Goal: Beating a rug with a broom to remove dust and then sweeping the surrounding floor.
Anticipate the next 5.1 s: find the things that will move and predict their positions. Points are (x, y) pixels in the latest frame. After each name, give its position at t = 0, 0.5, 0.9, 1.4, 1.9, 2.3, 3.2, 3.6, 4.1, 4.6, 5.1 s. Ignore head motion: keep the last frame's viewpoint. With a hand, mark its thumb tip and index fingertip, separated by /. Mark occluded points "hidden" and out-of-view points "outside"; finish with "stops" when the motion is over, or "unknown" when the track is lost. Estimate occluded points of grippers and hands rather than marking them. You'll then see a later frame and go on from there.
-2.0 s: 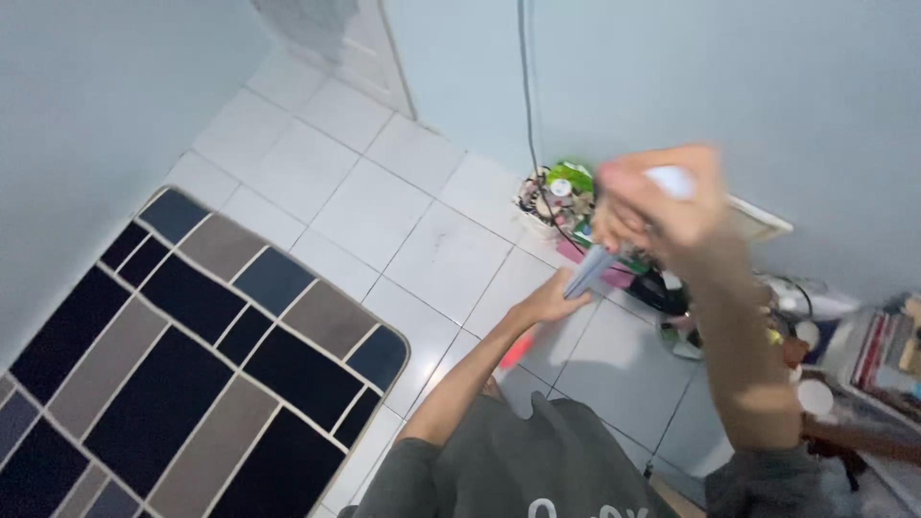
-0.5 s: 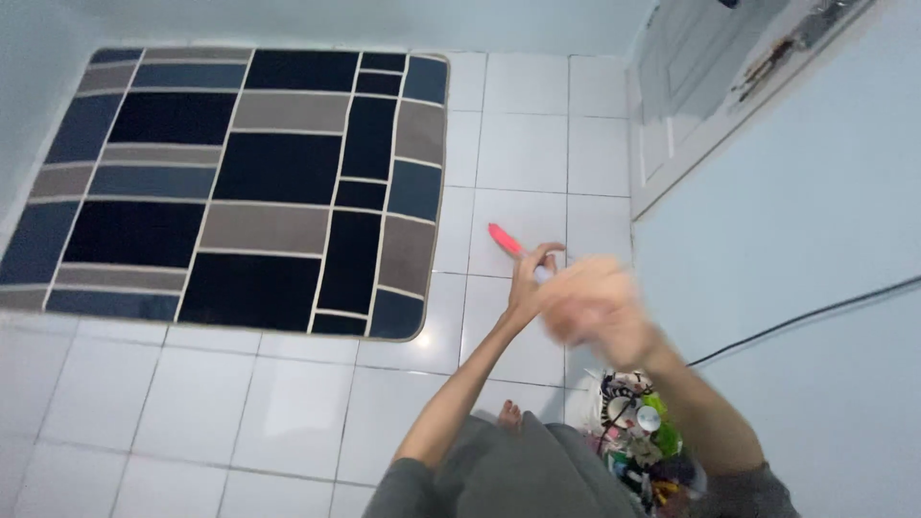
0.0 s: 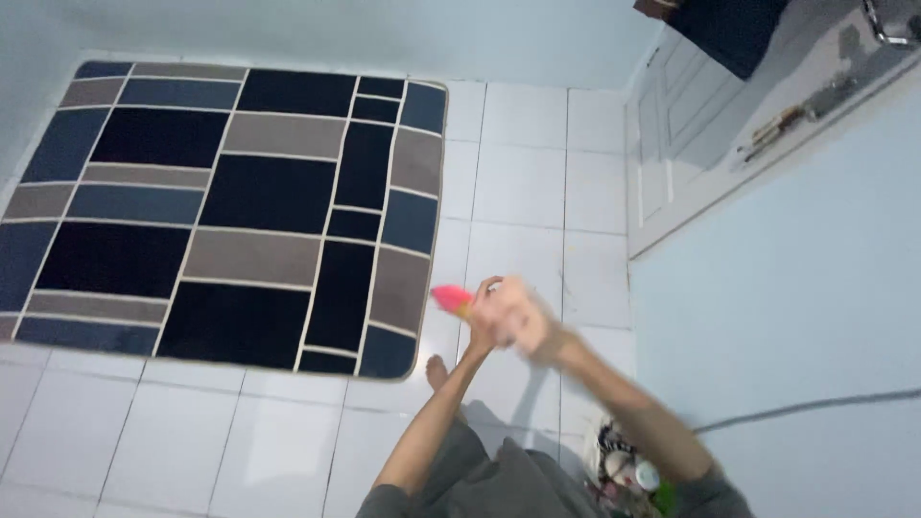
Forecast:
pink broom with light blue handle: (482, 305) (482, 187) (491, 114) (515, 56) outside outside outside outside outside outside outside
left hand: (518, 314)/(519, 290) (502, 222)/(508, 200) (514, 164)/(527, 132) (529, 114)/(534, 90) outside outside outside outside outside outside outside
right hand: (504, 312)/(507, 333) (573, 70)/(538, 130) (505, 49)/(497, 84) outside outside outside outside outside outside outside outside

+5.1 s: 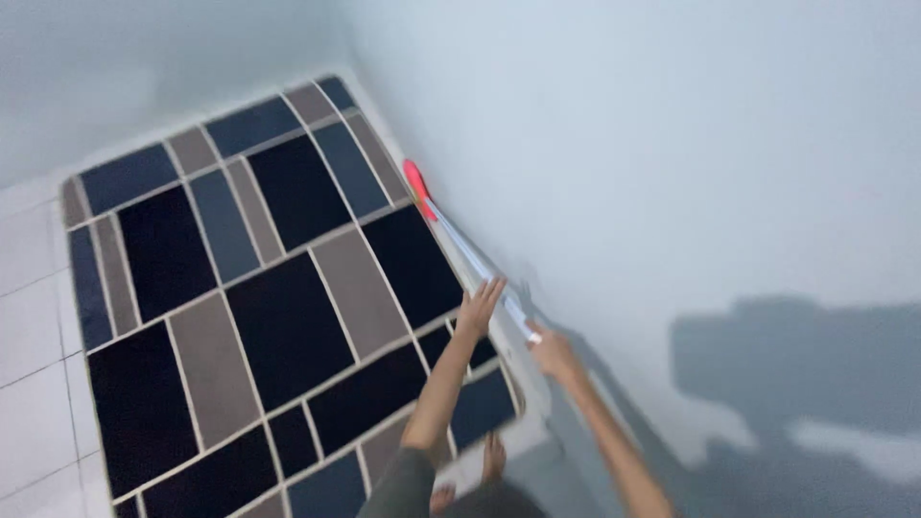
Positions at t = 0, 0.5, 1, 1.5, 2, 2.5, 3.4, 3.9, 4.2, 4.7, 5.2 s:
pink broom with light blue handle: (478, 265) (524, 380) outside outside outside outside outside outside outside outside outside
left hand: (483, 316)/(506, 277) (549, 418)/(557, 404) outside outside outside outside outside outside outside outside outside
right hand: (527, 341)/(526, 320) (601, 511)/(596, 473) outside outside outside outside outside outside outside outside outside

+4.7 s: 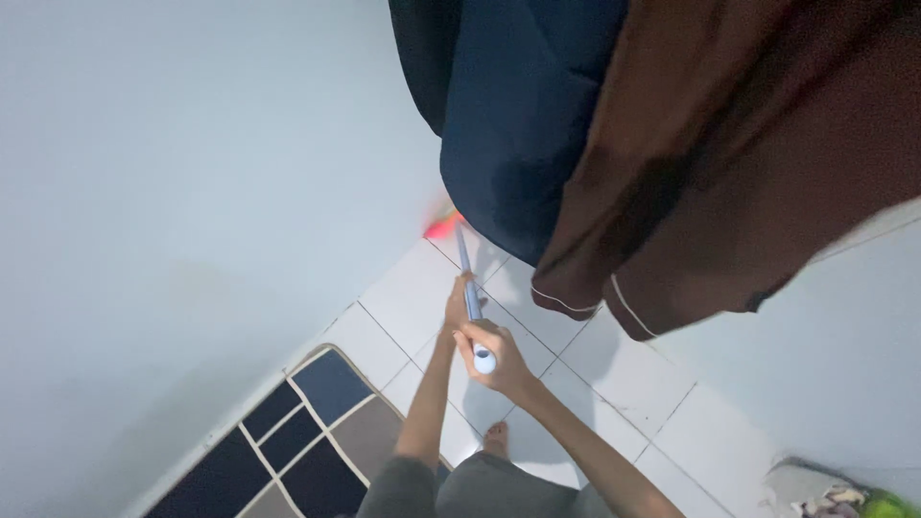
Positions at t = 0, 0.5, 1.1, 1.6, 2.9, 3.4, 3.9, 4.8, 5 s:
pink broom with light blue handle: (469, 285) (579, 362) (491, 344) (507, 398) (571, 506) outside outside (647, 461) (724, 498)
left hand: (485, 294)/(478, 275) (589, 354)/(580, 347) (503, 329)/(488, 317) (514, 374)/(514, 362) (564, 456)/(556, 450) (713, 485)/(709, 471) outside/(711, 504) (616, 450)/(642, 436) (677, 476)/(711, 475)
right hand: (460, 332)/(466, 339) (610, 398)/(606, 393) (514, 381)/(515, 388) (542, 434)/(536, 453) outside outside outside outside outside

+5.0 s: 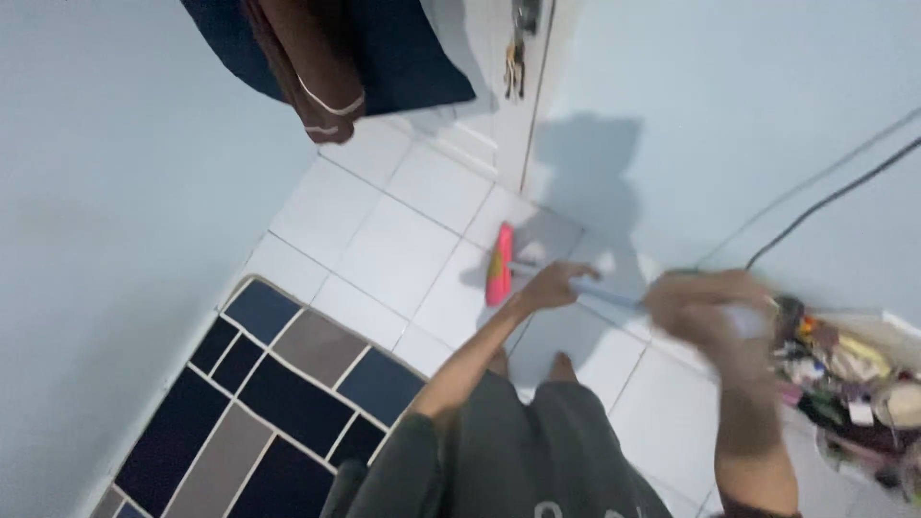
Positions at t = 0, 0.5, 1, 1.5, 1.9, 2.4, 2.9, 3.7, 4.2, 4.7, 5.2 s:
pink broom with light blue handle: (578, 285) (503, 269) (688, 311) (608, 369) (639, 272) (626, 122) (586, 104) (580, 106) (582, 111) (610, 155) (647, 277)
white door with metal handle: (475, 72) (475, 72) (475, 72) (475, 72) (475, 72) (475, 72) (475, 72) outside outside outside (419, 108)
bunch of keys: (514, 66) (514, 66) (514, 66) (514, 66) (514, 66) (545, 27) (524, 25) (522, 215) stops
left hand: (573, 297)/(597, 281) (498, 268)/(513, 252) (647, 306)/(672, 292) (588, 361)/(596, 342) (604, 279)/(606, 241) (540, 33)/(512, 21) (512, 16)/(524, 31) outside (517, 12)/(515, 15) (536, 84)/(489, 41) (648, 282)/(646, 270)
right hand: (691, 311)/(671, 313) (582, 303)/(573, 307) outside (748, 336)/(750, 369) (722, 230)/(720, 246) outside/(636, 31) outside/(598, 27) outside/(587, 22) outside/(591, 27) (625, 51)/(628, 82) (781, 202)/(801, 205)

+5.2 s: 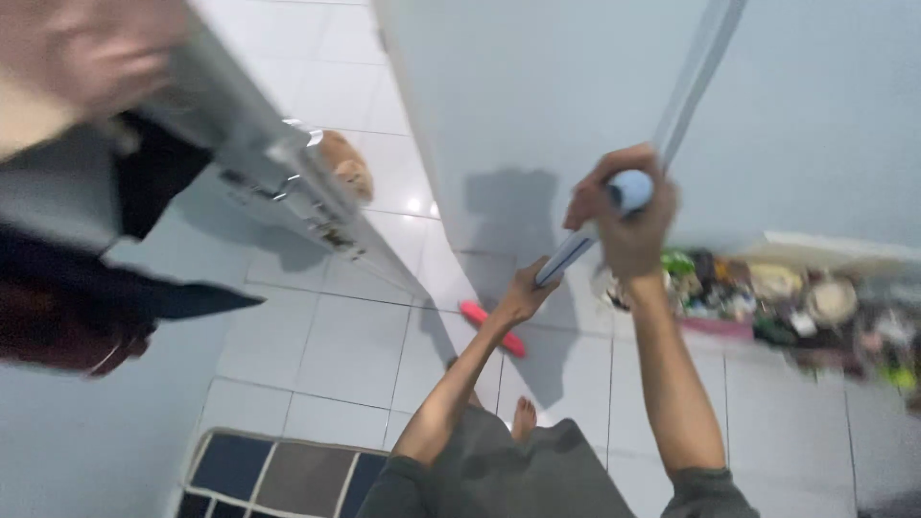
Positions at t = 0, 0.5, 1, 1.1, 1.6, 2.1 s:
pink broom with light blue handle: (547, 273) (649, 376) (540, 350) (538, 351) (575, 332) (606, 396)
left hand: (561, 278)/(557, 269) (654, 397)/(633, 392) (546, 378)/(567, 369) (542, 373)/(564, 362) (584, 340)/(595, 343) (596, 396)/(602, 398)
right hand: (588, 177)/(603, 174) (736, 303)/(711, 321) (539, 323)/(536, 321) (547, 331)/(540, 321) (528, 296)/(532, 308) (674, 496)/(654, 471)

